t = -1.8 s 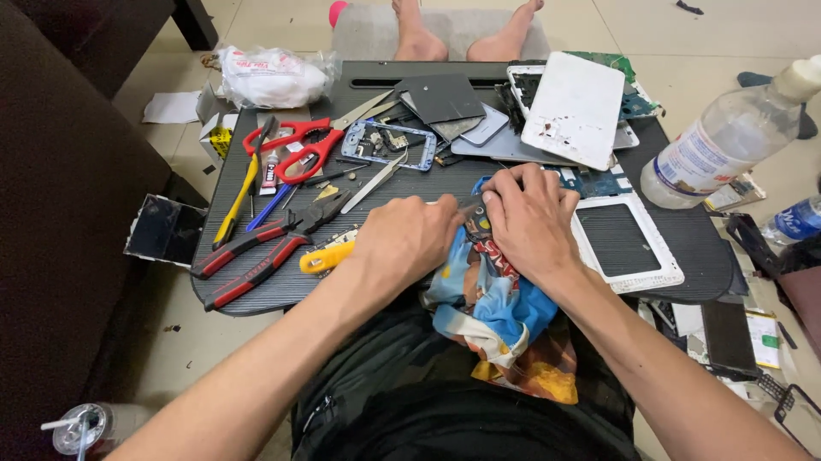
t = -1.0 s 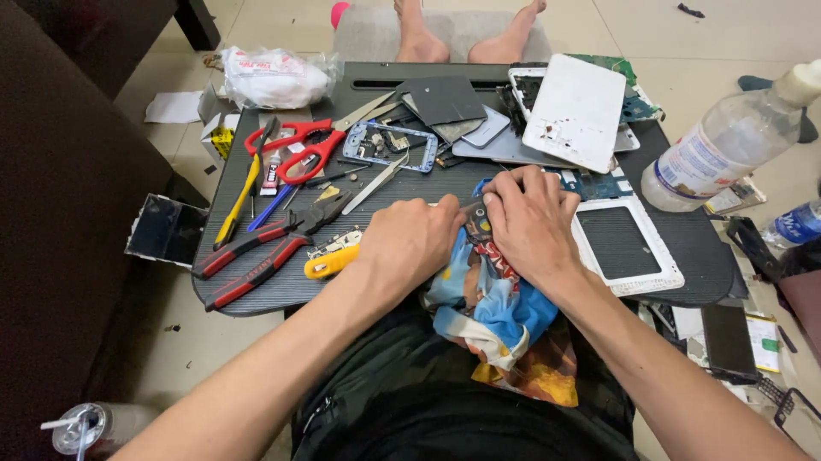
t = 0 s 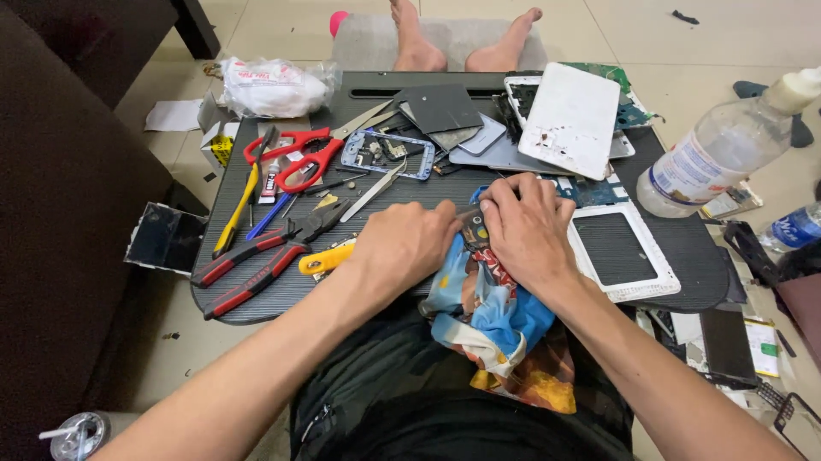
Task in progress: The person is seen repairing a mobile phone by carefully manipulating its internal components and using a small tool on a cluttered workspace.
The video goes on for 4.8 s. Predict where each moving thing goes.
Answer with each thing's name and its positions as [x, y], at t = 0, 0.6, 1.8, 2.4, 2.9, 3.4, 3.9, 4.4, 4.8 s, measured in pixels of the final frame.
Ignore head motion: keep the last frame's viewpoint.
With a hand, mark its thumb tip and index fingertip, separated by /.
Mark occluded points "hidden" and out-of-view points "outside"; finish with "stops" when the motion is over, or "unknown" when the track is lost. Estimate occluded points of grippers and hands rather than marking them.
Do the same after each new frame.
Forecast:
left hand: [452, 220]/[435, 224] [454, 224]/[435, 229] [449, 224]/[434, 227] [447, 223]/[429, 229] [449, 223]/[430, 229] [457, 238]/[439, 242] [446, 209]/[431, 226] [454, 214]/[447, 241] [446, 204]/[439, 229]
right hand: [487, 203]/[487, 205] [486, 203]/[486, 205] [484, 203]/[484, 206] [485, 202]/[484, 203] [485, 203]/[485, 206] [486, 202]/[486, 205] [477, 211]/[483, 195] [473, 217]/[473, 216] [505, 193]/[505, 194]

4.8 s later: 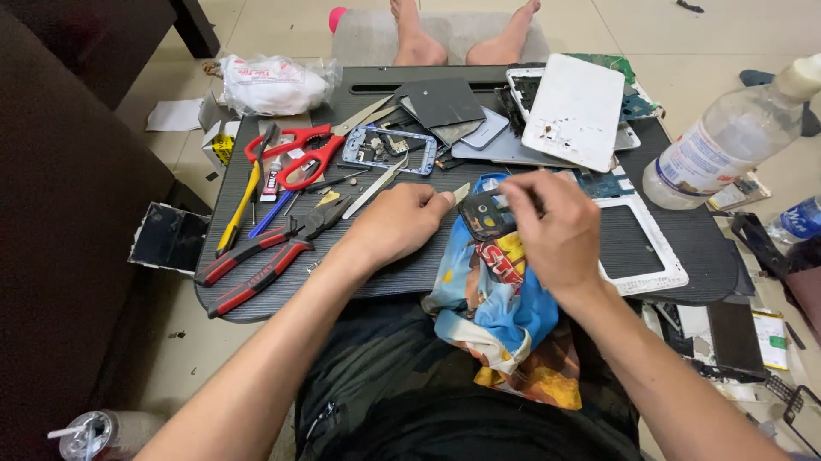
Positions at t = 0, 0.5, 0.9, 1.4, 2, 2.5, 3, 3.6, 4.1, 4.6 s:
yellow-handled knife: [390, 241] [390, 240] [397, 247] [395, 259] stops
left hand: [446, 197]/[440, 223] [446, 207]/[432, 219] [443, 203]/[429, 190] [440, 156]/[438, 155] [460, 187]/[460, 173] [455, 190]/[458, 173] [449, 184]/[448, 173] [466, 181]/[464, 188] [460, 183]/[465, 198] [463, 184]/[461, 175]
right hand: [506, 185]/[507, 186] [565, 117]/[609, 73] [493, 180]/[493, 177] [495, 195]/[495, 189] [491, 197]/[489, 183] [493, 196]/[489, 184] [503, 198]/[495, 185] [494, 189]/[496, 164] [497, 188]/[494, 174] [494, 190]/[495, 190]

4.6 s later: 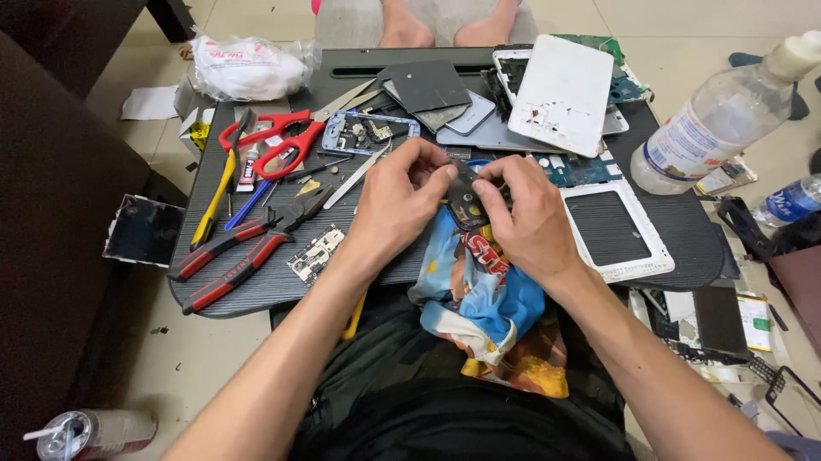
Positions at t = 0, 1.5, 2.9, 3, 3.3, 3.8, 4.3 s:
left hand: [446, 176]/[445, 166] [443, 174]/[444, 179] [453, 183]/[454, 183] [456, 186]/[457, 188] [455, 193]/[461, 197] [450, 189]/[456, 193] [457, 203]/[461, 203]

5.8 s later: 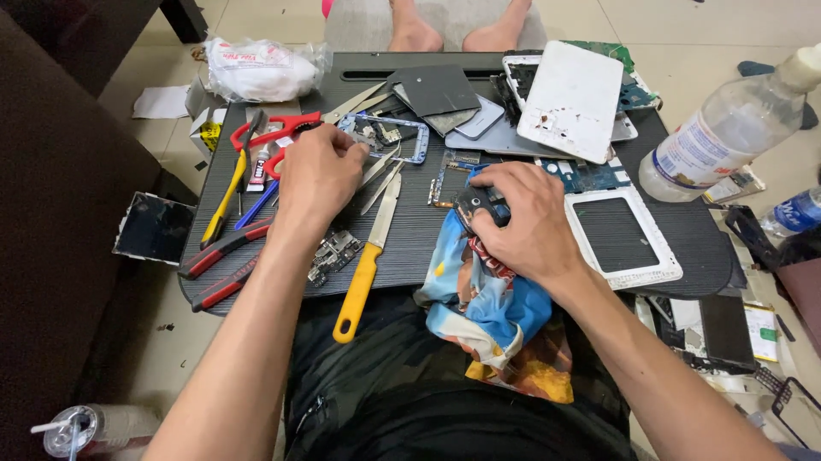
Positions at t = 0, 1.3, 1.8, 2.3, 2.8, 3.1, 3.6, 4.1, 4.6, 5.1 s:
left hand: [360, 152]/[351, 151] [462, 212]/[460, 202] [443, 206]/[445, 205] [454, 203]/[447, 203] [451, 209]/[446, 214] [452, 209]/[446, 214] [449, 205]/[446, 211] [448, 205]/[445, 210] [450, 210]/[445, 212] [450, 213]/[446, 216]
right hand: [478, 213]/[470, 182] [484, 196]/[482, 206] [480, 196]/[475, 176] [476, 200]/[473, 180] stops

